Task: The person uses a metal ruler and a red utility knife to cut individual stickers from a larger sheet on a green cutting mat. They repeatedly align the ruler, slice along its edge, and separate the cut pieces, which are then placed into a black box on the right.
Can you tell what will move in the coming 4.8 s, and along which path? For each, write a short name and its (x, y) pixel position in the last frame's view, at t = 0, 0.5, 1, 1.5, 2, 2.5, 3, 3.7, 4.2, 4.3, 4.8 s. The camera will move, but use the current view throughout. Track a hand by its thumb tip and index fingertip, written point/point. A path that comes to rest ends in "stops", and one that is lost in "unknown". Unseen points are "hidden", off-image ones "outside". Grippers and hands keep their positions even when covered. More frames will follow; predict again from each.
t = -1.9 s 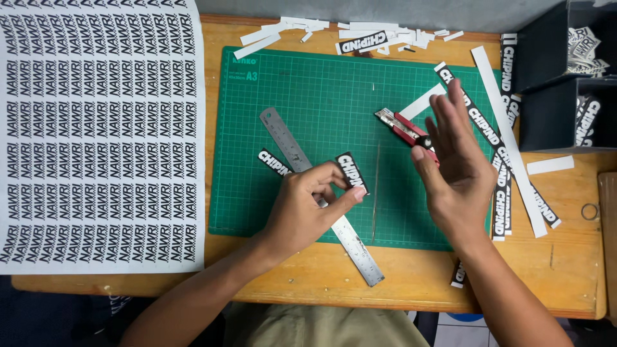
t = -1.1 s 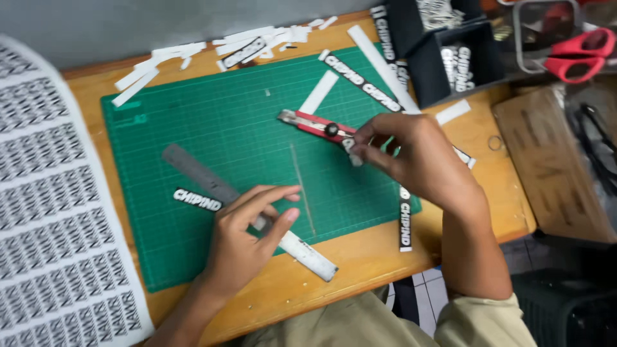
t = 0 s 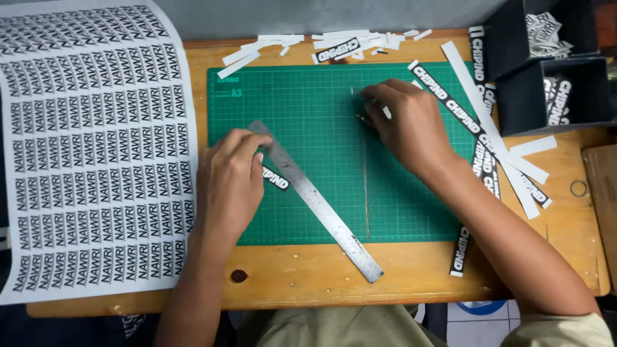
CHIPIND sticker: (273, 177) (270, 174) (275, 170) (289, 172) (303, 160) (299, 156) (302, 160) (481, 140) (533, 159) stops
left hand: (259, 158)/(270, 142) (260, 184)/(260, 153) (270, 179)/(260, 160) (272, 168)/(271, 150) (298, 172)/(296, 160) (294, 168)/(288, 151) (295, 171)/(298, 158) (347, 191)/(352, 171) (349, 191)/(355, 170) (347, 190)/(352, 170) (335, 178)/(337, 158)
right hand: (372, 105)/(365, 97) (306, 165)/(298, 154) (292, 177)/(286, 162) (307, 168)/(301, 149) (309, 168)/(306, 156) (309, 165)/(303, 155) (314, 158)/(308, 152) (495, 151)/(493, 144) (402, 121)/(402, 104) (382, 83)/(385, 76) (358, 42)/(359, 44)

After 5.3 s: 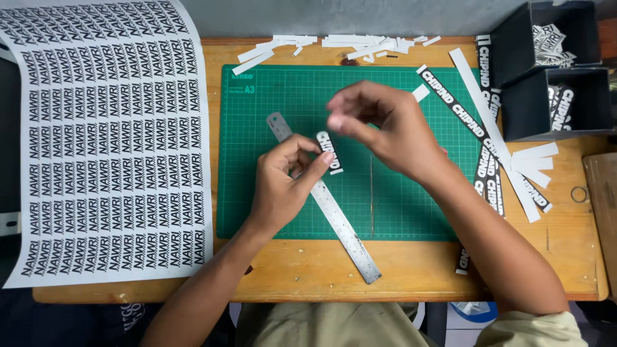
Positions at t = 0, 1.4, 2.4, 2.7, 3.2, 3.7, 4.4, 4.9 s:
metal ruler: (323, 197) (370, 157) (339, 170) stops
red utility knife: (411, 138) (411, 138) (393, 122) (387, 122) (385, 128) (381, 131) (349, 150) (349, 168)
CHIPIND sticker: (329, 152) (310, 141) hidden hidden hidden (326, 148) hidden hidden
left hand: (331, 157)/(323, 157) (307, 148)/(303, 140) (356, 182)/(336, 135) (359, 180)/(340, 132) (355, 180)/(340, 138) (353, 181)/(338, 144) (347, 186)/(341, 150) (338, 190)/(340, 150)
right hand: (331, 125)/(331, 107) (366, 142)/(361, 97) (394, 138)/(408, 124) (384, 141)/(397, 128) (377, 142)/(380, 116) (377, 151)/(380, 112) (360, 182)/(353, 140) (377, 207)/(358, 163)

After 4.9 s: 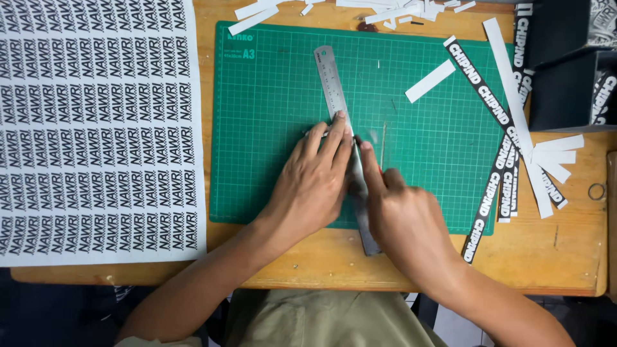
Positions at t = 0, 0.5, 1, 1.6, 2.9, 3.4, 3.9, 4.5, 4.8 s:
metal ruler: (348, 150) (346, 158) (340, 163) stops
red utility knife: (360, 154) (403, 109) (376, 137) (402, 132) outside outside (456, 128) (461, 137) (451, 147)
CHIPIND sticker: hidden (334, 130) (320, 125) (345, 91) outside hidden hidden hidden hidden
CHIPIND sticker: (430, 81) (430, 81) (430, 81) (430, 81) (430, 81) (430, 81) (430, 81) (396, 117) (390, 128)
left hand: (343, 175)/(349, 132) (363, 183)/(343, 136) (359, 188)/(340, 130) (377, 181)/(368, 106) (541, 171)/outside (504, 159)/(565, 108) (369, 154)/(365, 121) (383, 140)/(378, 104) (373, 132)/(368, 136)
right hand: (384, 195)/(368, 147) (404, 127)/(407, 98) (388, 150)/(374, 122) (399, 143)/(395, 103) (600, 183)/outside (584, 198)/(609, 169) (432, 135)/(449, 94) (414, 119)/(402, 115) (411, 132)/(394, 130)

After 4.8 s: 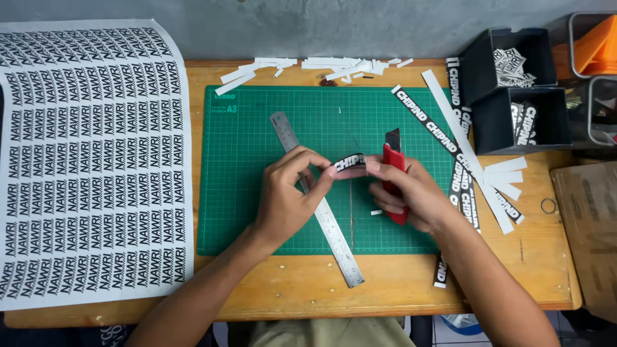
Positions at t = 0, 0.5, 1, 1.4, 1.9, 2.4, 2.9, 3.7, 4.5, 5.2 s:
metal ruler: (316, 199) (316, 199) (317, 196) (325, 194) (331, 194) (340, 188) (343, 184) (340, 185) (339, 184) (338, 175)
red utility knife: (394, 173) (414, 159) (404, 149) (385, 151) (366, 158) (367, 155) (376, 154) (360, 189) (375, 171) (390, 155)
CHIPIND sticker: (352, 163) (352, 160) (353, 154) (343, 158) (328, 164) hidden hidden (326, 166) hidden hidden
left hand: (335, 167)/(332, 170) (327, 164)/(326, 166) (293, 177)/(280, 135) (308, 180)/(301, 136) (327, 192)/(321, 141) (344, 201)/(335, 144) (349, 195)/(337, 143) (309, 171)/(324, 143) (338, 183)/(335, 149) (347, 182)/(332, 139)
right hand: (367, 164)/(355, 164) (376, 156)/(372, 159) (380, 153)/(381, 153) (373, 158)/(377, 162) (358, 164)/(362, 165) (355, 164)/(365, 165) (360, 163)/(360, 156) (361, 192)/(344, 164) (372, 176)/(366, 164) (383, 159)/(384, 149)

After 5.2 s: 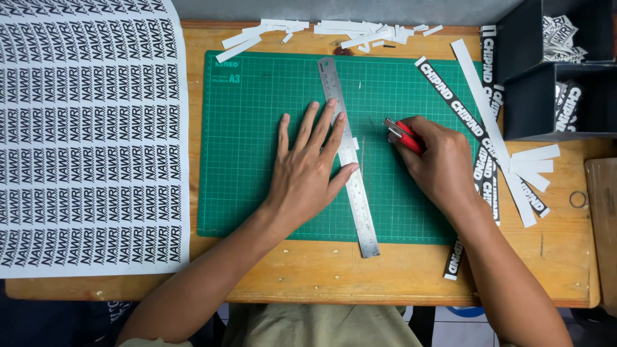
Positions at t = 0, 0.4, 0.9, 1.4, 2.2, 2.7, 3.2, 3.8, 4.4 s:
red utility knife: (407, 138) (406, 138) (406, 138) (404, 138) (391, 148) (371, 156) (365, 154) (407, 152) (408, 170)
left hand: (358, 165)/(343, 117) (357, 163)/(342, 114) (357, 165)/(343, 115) (357, 168)/(344, 118) (359, 169)/(349, 146) (354, 177)/(347, 153) (344, 179)/(346, 159) (355, 182)/(348, 145) (346, 170)/(351, 154)
right hand: (399, 142)/(400, 131) (401, 144)/(400, 130) (401, 146)/(399, 129) (400, 147)/(399, 127) (390, 168)/(393, 122) (372, 175)/(370, 139) (372, 174)/(366, 145) (410, 169)/(396, 136) (418, 187)/(398, 166)

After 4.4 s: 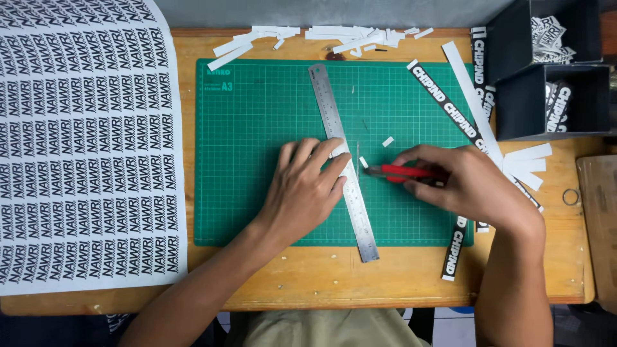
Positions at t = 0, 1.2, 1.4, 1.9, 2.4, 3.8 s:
red utility knife: (405, 173) (362, 172) (362, 171) (385, 154) (382, 162) (444, 145)
CHIPIND sticker: hidden (321, 158) (321, 164) (329, 156) (331, 155) (379, 106)
left hand: (343, 175)/(348, 159) (311, 175)/(314, 139) (315, 179)/(321, 137) (314, 164)/(318, 111) (315, 156)/(314, 106) (354, 153)/(302, 87)
right hand: (415, 189)/(395, 169) (367, 179)/(362, 164) (369, 178)/(361, 163) (385, 156)/(385, 150) (382, 165)/(381, 157) (449, 146)/(441, 141)

